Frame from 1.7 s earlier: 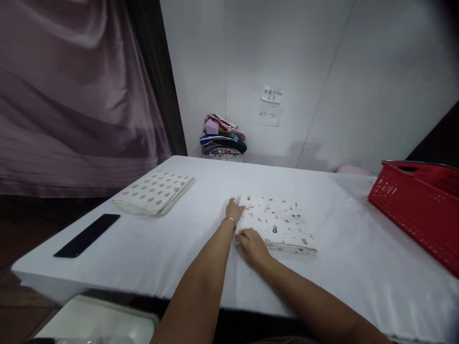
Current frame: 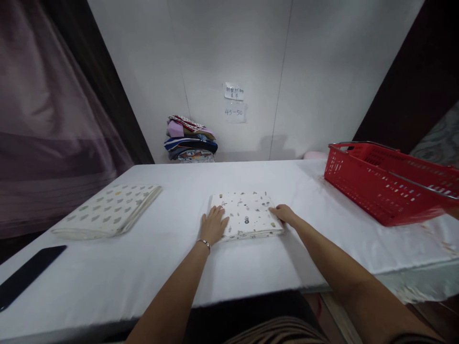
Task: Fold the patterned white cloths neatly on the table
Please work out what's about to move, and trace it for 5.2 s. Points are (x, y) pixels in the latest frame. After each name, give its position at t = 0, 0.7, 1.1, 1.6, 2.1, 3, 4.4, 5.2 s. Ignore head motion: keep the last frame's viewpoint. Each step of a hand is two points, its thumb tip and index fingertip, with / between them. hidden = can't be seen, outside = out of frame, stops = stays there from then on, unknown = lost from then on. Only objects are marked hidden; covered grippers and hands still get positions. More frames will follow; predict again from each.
folded white cloth with small cartoon prints: (245, 213) (247, 214) (243, 214) (245, 215) (246, 215) (247, 214) (245, 227) (251, 225)
left hand: (226, 218)/(226, 211) (228, 220)/(228, 212) (229, 222)/(229, 213) (234, 205)/(227, 199) (231, 206)/(223, 197) (224, 219)/(215, 219) (218, 216)/(206, 207) (226, 221)/(209, 219)
right hand: (269, 209)/(273, 212) (271, 210)/(275, 215) (248, 206)/(249, 194) (247, 209)/(249, 200) (253, 204)/(255, 195) (274, 214)/(281, 204) (270, 223)/(274, 226) (256, 207)/(259, 203)

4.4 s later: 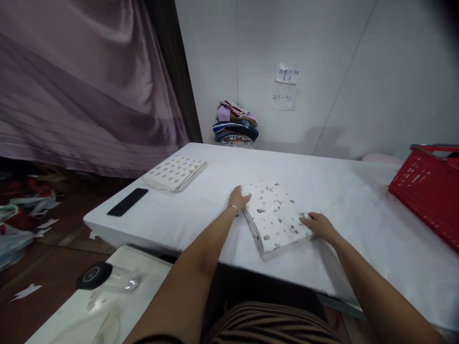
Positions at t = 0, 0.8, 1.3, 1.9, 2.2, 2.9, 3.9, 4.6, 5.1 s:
folded white cloth with small cartoon prints: (273, 214) (279, 214) (274, 205) stops
left hand: (249, 196)/(240, 186) (256, 203)/(241, 197) unknown
right hand: (300, 218)/(304, 223) (287, 199)/(291, 196) (291, 193)/(298, 191) (298, 221)/(298, 211) (266, 228)/(260, 222) (259, 227)/(254, 225) (281, 209)/(283, 199) stops

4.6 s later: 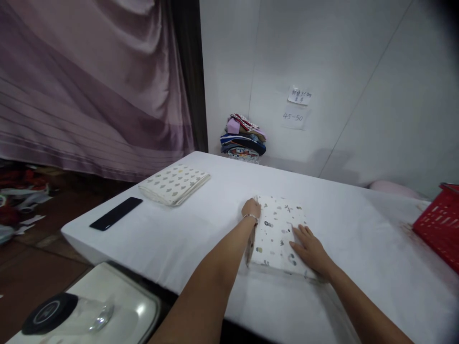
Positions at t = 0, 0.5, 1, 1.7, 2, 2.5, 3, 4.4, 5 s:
folded white cloth with small cartoon prints: (280, 233) (279, 232) (279, 233) (279, 233) (278, 234) (277, 233) (278, 232) (278, 236) (267, 237)
left hand: (260, 205)/(258, 206) (257, 202)/(256, 203) (260, 200)/(255, 201) (256, 199)/(254, 202) (256, 198)/(254, 202) (256, 198)/(254, 201) (271, 221)/(266, 210) (247, 237)/(245, 220) (229, 229)/(228, 223)
right hand: (292, 243)/(293, 230) (292, 242)/(291, 230) (291, 235)/(292, 225) (290, 232)/(290, 222) (280, 209)/(283, 200) (277, 209)/(281, 200) unknown

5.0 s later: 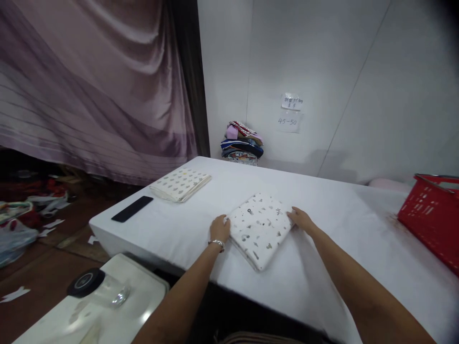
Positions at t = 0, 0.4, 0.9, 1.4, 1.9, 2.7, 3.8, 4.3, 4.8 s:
folded white cloth with small cartoon prints: (260, 226) (261, 234) (260, 234) (259, 231) (258, 231) (259, 232) (254, 216) (254, 219) (257, 219)
left hand: (227, 220)/(226, 216) (223, 215)/(219, 211) (227, 221)/(222, 227) (232, 210)/(229, 211) (249, 217)/(242, 207) unknown
right hand: (289, 212)/(290, 207) (294, 241)/(299, 230) (283, 227)/(288, 217) (289, 235)/(297, 222) (265, 219)/(269, 208) (284, 222)/(291, 214) (258, 224)/(265, 213) (263, 215)/(271, 205) (267, 214)/(273, 206)

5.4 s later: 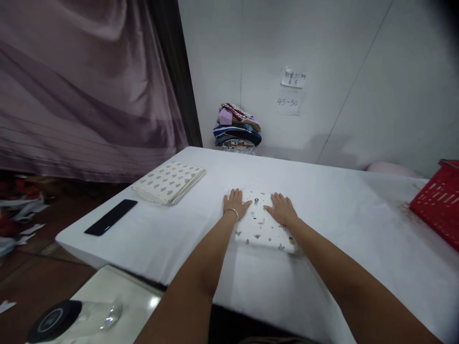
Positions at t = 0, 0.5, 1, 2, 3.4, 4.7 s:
right hand: (265, 206)/(271, 195) (264, 215)/(270, 202) (262, 232)/(267, 216) (287, 205)/(289, 205) (287, 200)/(289, 201) (296, 252)/(281, 235)

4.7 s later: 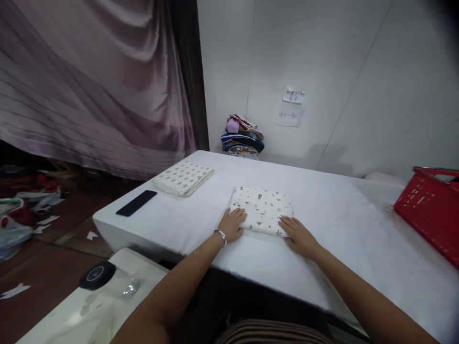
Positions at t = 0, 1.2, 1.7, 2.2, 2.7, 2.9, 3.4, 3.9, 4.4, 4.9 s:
folded white cloth with small cartoon prints: (260, 209) (253, 210) (255, 213) (257, 215) (256, 206) (257, 206) stops
left hand: (242, 230)/(248, 215) (250, 225)/(249, 217) (226, 211)/(219, 204) (224, 204)/(219, 200) (232, 185)/(226, 181) (240, 195)/(235, 188) (261, 214)/(258, 209) (287, 222)/(283, 211) (281, 214)/(280, 211) (282, 217)/(281, 213)
right hand: (290, 237)/(278, 223) (268, 229)/(269, 218) (278, 210)/(279, 202) (277, 211)/(279, 205) (276, 209)/(277, 207) (278, 206)/(278, 206) (287, 208)/(285, 208) (292, 214)/(287, 208) (293, 213)/(288, 205) (291, 211)/(288, 209)

